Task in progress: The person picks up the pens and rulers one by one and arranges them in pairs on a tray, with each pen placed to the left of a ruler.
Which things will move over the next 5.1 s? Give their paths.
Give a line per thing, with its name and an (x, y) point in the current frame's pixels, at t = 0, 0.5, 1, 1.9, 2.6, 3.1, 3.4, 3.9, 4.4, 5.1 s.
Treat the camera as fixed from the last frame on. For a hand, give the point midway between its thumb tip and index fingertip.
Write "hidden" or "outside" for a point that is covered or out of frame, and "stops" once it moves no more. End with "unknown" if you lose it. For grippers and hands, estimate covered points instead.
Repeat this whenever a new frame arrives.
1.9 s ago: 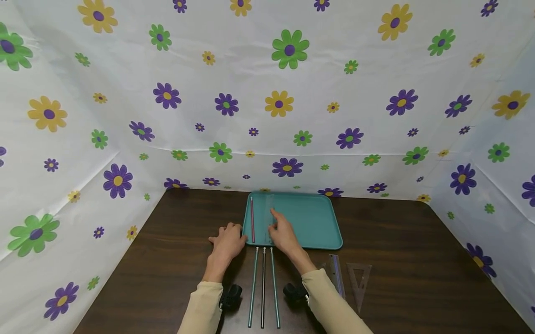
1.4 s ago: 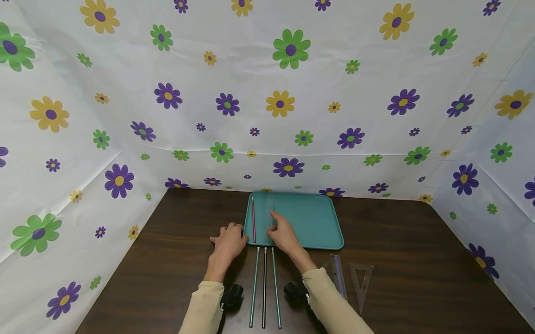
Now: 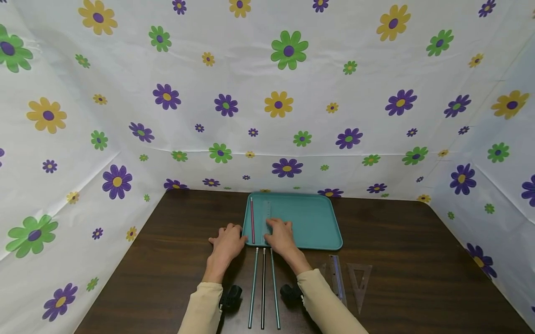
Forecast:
right hand: (269, 228) (267, 230) (266, 230) (265, 228) (266, 229) (265, 232) (265, 233) (263, 236) (260, 238) (258, 243)

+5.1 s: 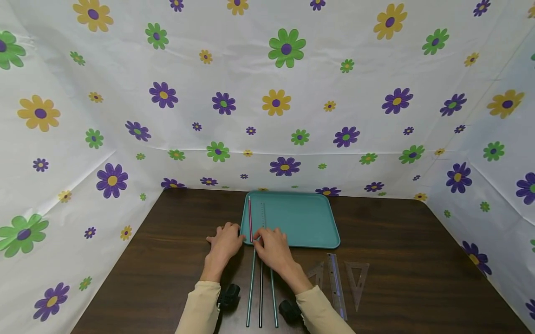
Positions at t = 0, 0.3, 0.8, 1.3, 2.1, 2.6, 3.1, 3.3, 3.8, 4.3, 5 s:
right hand: (256, 242) (256, 243) (255, 248) (254, 252) (251, 259) (250, 262) (249, 268) stops

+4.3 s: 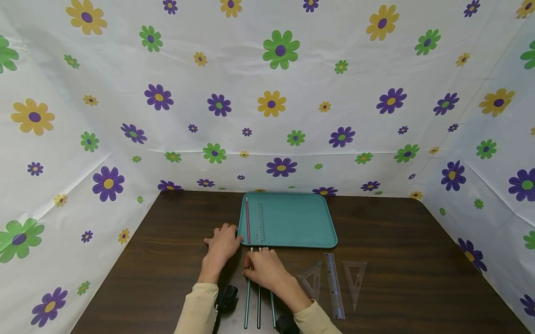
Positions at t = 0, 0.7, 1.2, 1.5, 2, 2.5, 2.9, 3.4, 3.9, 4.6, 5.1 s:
green pencil: (248, 288) (249, 288) (250, 288) (249, 288) (249, 288) (249, 287) (250, 285) (253, 277) (256, 265) (261, 250) (265, 239)
right hand: (248, 274) (249, 272) (248, 273) (247, 275) (248, 275) (248, 273) (249, 270) (251, 262) (254, 253) (260, 241) (264, 235)

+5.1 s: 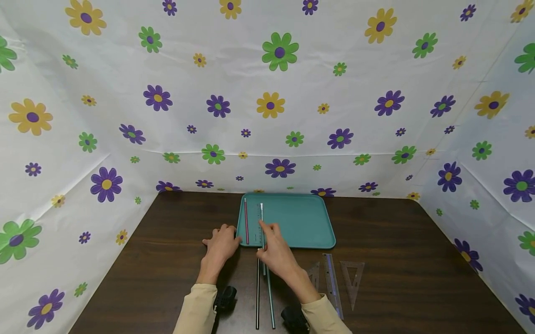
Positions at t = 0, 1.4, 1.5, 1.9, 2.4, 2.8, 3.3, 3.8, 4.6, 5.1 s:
green pencil: (263, 239) (273, 228) (273, 228) (272, 228) (272, 226) (271, 225) (271, 224) (269, 225) (266, 221) (266, 221)
right hand: (263, 236) (274, 228) (274, 228) (273, 228) (273, 227) (272, 227) (272, 227) (271, 228) stops

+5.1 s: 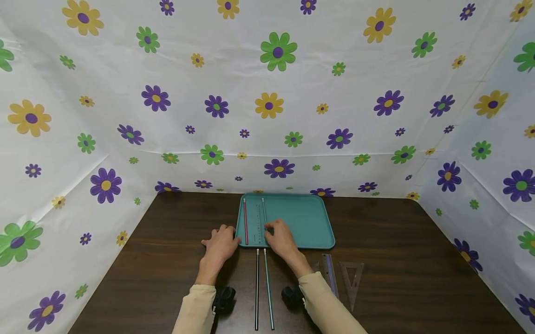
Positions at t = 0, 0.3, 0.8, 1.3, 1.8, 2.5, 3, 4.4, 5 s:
right hand: (268, 231) (268, 231) (267, 233) (264, 234) (265, 238) (268, 250) (274, 257) (293, 273) (296, 280)

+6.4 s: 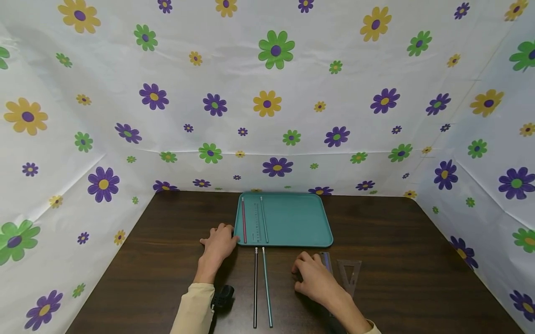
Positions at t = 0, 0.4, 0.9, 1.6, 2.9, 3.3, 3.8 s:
clear triangular set square: hidden hidden (309, 275) (308, 276) (302, 274) (300, 273) (298, 269)
right hand: (300, 284) (300, 281) (299, 281) (296, 276) (293, 272) (293, 271) (292, 265)

